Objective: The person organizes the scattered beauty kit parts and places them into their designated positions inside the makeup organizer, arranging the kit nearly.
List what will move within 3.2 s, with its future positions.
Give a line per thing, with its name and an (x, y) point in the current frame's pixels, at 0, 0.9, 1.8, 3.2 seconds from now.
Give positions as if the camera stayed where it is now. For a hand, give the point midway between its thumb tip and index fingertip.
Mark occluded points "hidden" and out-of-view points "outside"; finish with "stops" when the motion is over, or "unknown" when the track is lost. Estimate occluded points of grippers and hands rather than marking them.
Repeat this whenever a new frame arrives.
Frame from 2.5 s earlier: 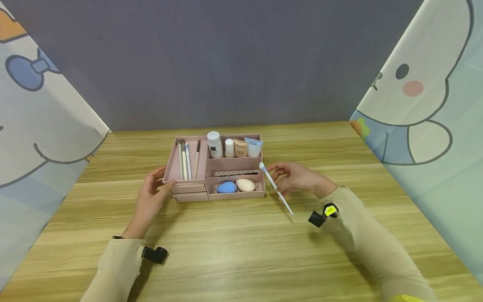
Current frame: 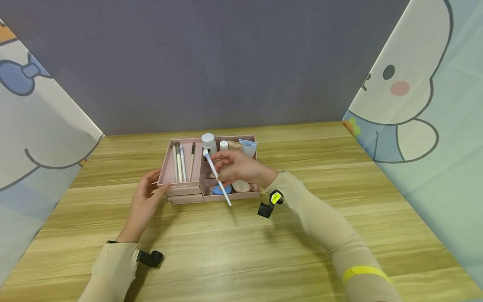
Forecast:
white makeup brush: (217, 178) (202, 169) (189, 158) (186, 164)
right hand: (211, 169) (197, 159) (185, 148) (181, 151)

